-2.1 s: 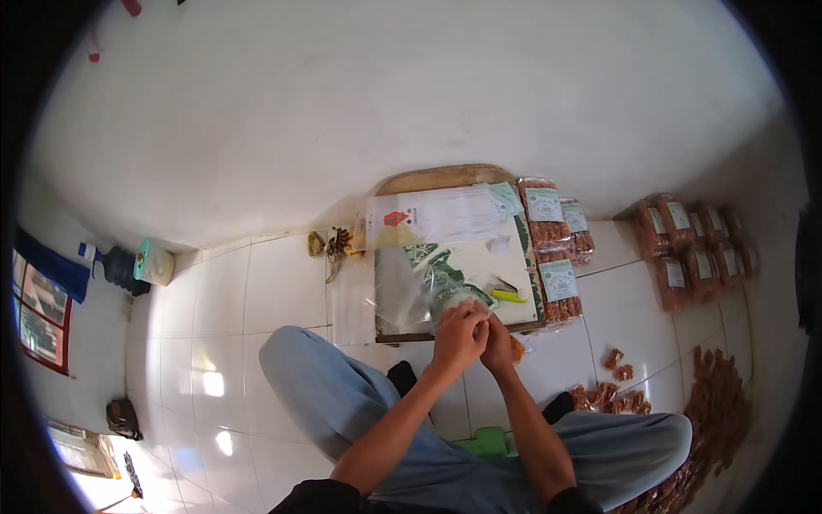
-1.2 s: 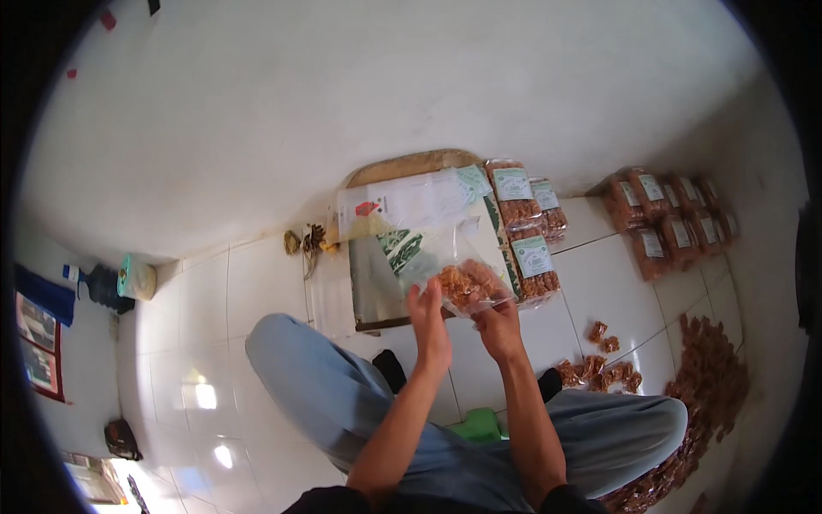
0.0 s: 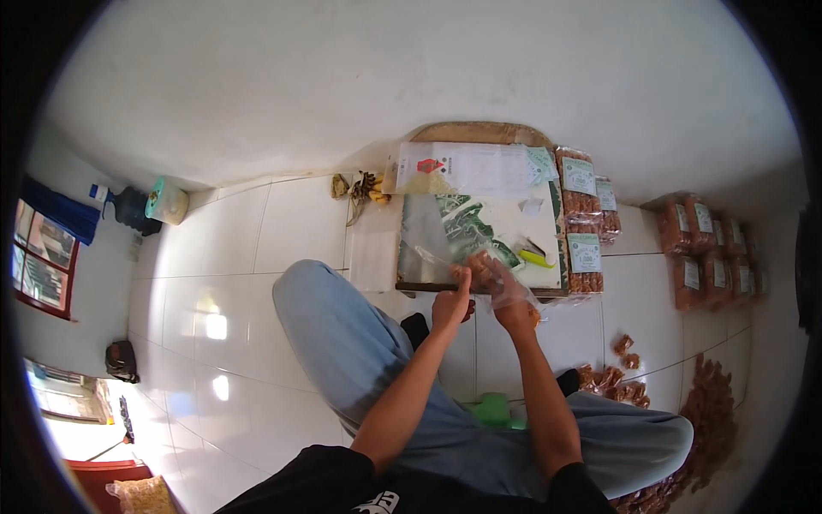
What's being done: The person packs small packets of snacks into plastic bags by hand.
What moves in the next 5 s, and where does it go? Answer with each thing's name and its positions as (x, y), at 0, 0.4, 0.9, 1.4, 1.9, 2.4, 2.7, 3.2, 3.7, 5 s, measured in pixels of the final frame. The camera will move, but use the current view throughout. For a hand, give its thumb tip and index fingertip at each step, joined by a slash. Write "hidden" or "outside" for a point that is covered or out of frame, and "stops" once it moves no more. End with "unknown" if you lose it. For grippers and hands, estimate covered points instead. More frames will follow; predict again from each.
clear plastic bag: (470, 261) (454, 254) (461, 251) (454, 257) (463, 265) (482, 252) (475, 261) (478, 260) (475, 264) (465, 270)
bunch of small brown snack packets: (480, 269) (461, 261) (464, 257) (450, 261) (453, 265) (470, 248) (462, 256) (460, 248) (454, 249) (445, 256)
left hand: (469, 269)/(469, 297) (467, 267)/(454, 277) (493, 275)/(480, 292) (438, 244)/(414, 228) (449, 247)/(442, 227) (481, 225)/(479, 205) (451, 240)/(425, 239) (466, 248)/(433, 221) (429, 268)/(459, 227) (433, 269)/(459, 224)
right hand: (491, 284)/(495, 258) (473, 288)/(472, 255) (478, 274)/(484, 246) (471, 280)/(468, 252) (461, 276)/(458, 246) (480, 265)/(486, 247) (472, 270)/(474, 249) (470, 260)/(468, 241) (469, 262)/(468, 237) (455, 270)/(454, 256)

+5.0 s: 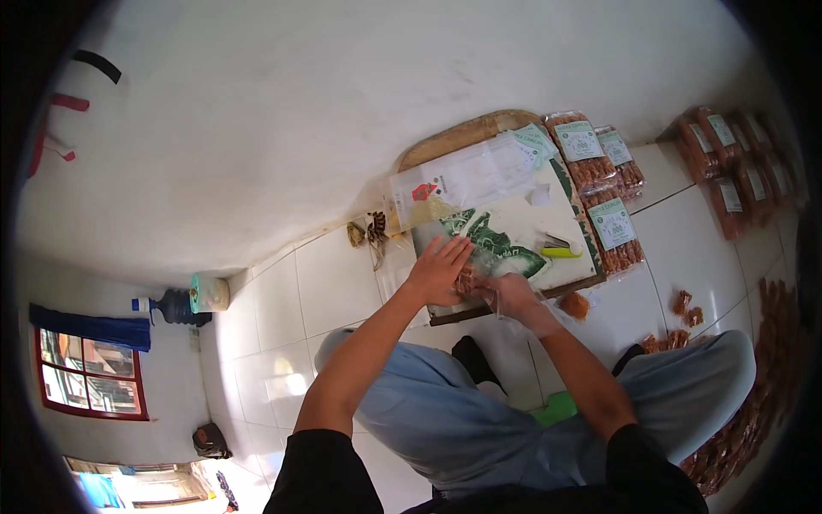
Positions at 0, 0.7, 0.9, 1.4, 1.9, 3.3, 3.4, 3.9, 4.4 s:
left hand: (459, 297)/(469, 244) (465, 304)/(472, 242) (467, 303)/(472, 242) (474, 304)/(474, 246) (478, 301)/(479, 242) (463, 278)/(439, 279) (464, 277)/(440, 277) (467, 277)/(460, 270) (480, 264)/(470, 263)
right hand: (480, 292)/(475, 279) (481, 295)/(478, 291) (480, 298)/(474, 293) (484, 292)/(481, 282) (478, 297)/(475, 285) (473, 296)/(471, 262) (471, 292)/(463, 260) (481, 294)/(480, 265) (489, 292)/(482, 262)

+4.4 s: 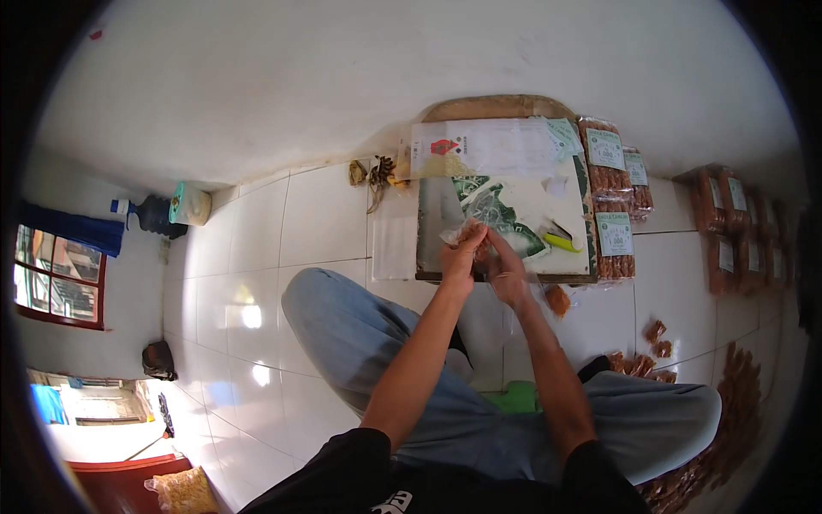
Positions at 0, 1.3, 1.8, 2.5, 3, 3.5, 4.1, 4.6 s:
left hand: (485, 230)/(472, 226) (474, 221)/(465, 215) (477, 222)/(470, 199) (476, 219)/(469, 199) (474, 218)/(466, 197) (477, 217)/(467, 197) (477, 218)/(468, 192) (451, 255)/(477, 217)
right hand: (485, 260)/(487, 228) (486, 257)/(486, 232) (489, 253)/(483, 243) (478, 264)/(474, 253) (484, 266)/(479, 257) (487, 258)/(482, 244) (489, 252)/(485, 244) (491, 251)/(489, 230)

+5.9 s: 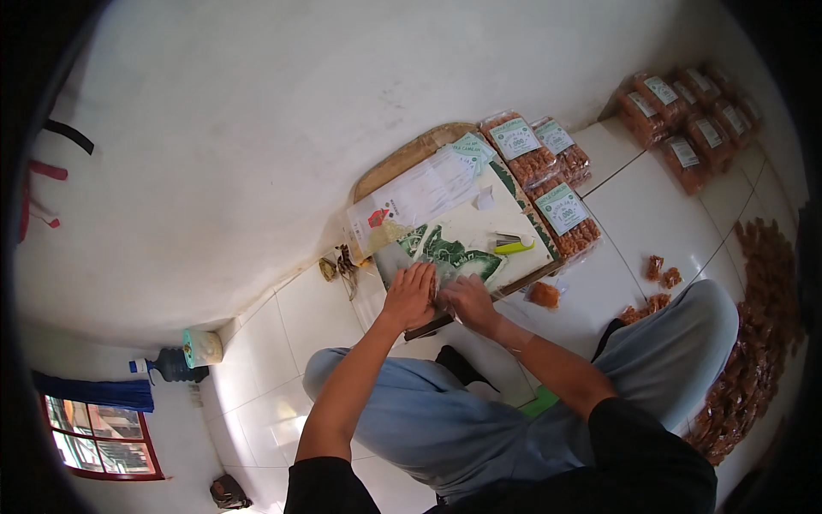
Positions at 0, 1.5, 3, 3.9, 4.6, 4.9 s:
clear plastic bag: (460, 298) (479, 283) (472, 284) (465, 292) (488, 282) (487, 282)
left hand: (429, 306)/(430, 265) (422, 300)/(425, 261) (423, 293)/(433, 254) (427, 296)/(438, 258) (436, 293)/(441, 255) (435, 294)/(441, 252)
right hand: (446, 305)/(446, 304) (592, 273)/(583, 235) (510, 297)/(499, 287) (457, 289)/(428, 280) (571, 301)/(557, 298) (636, 314)/(640, 300)

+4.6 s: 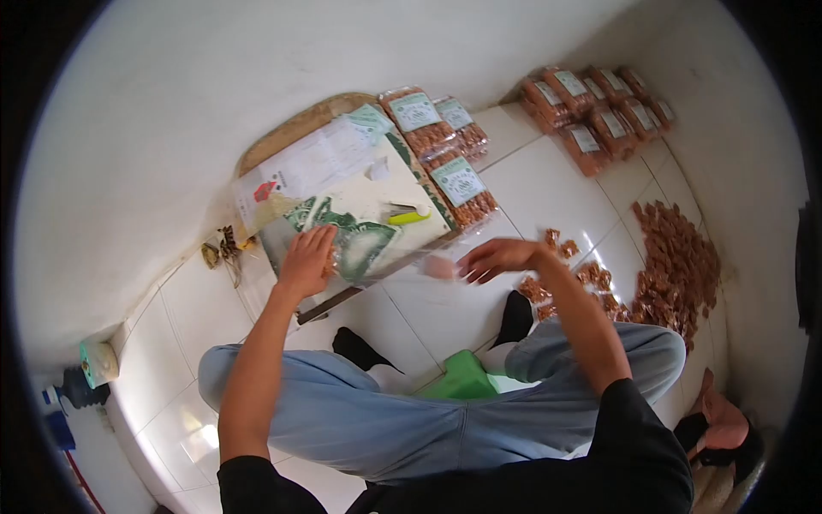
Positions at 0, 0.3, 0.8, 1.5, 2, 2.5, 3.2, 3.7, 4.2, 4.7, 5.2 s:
bunch of small brown snack packets: hidden hidden hidden hidden hidden hidden (537, 268) (527, 286) (525, 273) (520, 286) (523, 268)
right hand: (475, 268)/(458, 267) (537, 282)/(539, 270) (557, 260)/(565, 245) (536, 275)/(558, 260) (549, 266)/(562, 249) (537, 275)/(550, 258) (536, 272)/(545, 246) (532, 286)/(531, 277) (526, 287)/(523, 271) (515, 293)/(522, 270) (515, 271)/(523, 257)

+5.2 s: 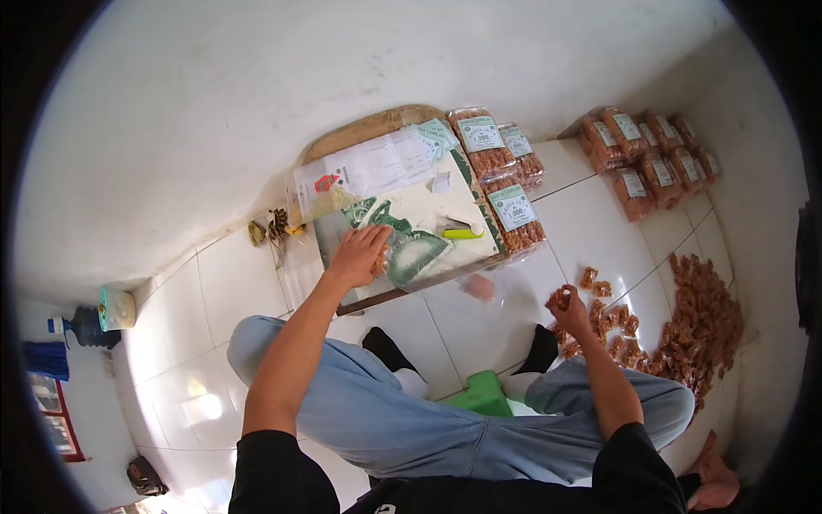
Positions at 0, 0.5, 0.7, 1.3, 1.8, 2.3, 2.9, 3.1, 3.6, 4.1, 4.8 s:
bunch of small brown snack packets: (559, 301) (510, 305) (521, 300) (499, 302) (466, 287) (410, 268) (403, 265) (411, 262) (413, 263) (412, 264) (420, 278)
left hand: (368, 270)/(390, 227) (368, 265)/(389, 222) (369, 265)/(391, 223) (368, 268)/(390, 223) (370, 266)/(390, 225) (366, 268)/(389, 224) (363, 266)/(380, 216) (366, 269)/(379, 215) (377, 232)/(372, 224) (372, 232)/(359, 210) (380, 229)/(376, 216)
right hand: (551, 302)/(560, 290) (512, 318)/(498, 286) (527, 308)/(506, 273) (500, 296)/(491, 281) (477, 273)/(459, 270) (407, 281)/(417, 253) (418, 270)/(414, 249) (424, 254)/(423, 241) (424, 256)/(427, 246) (426, 254)/(424, 248) (418, 266)/(418, 237)

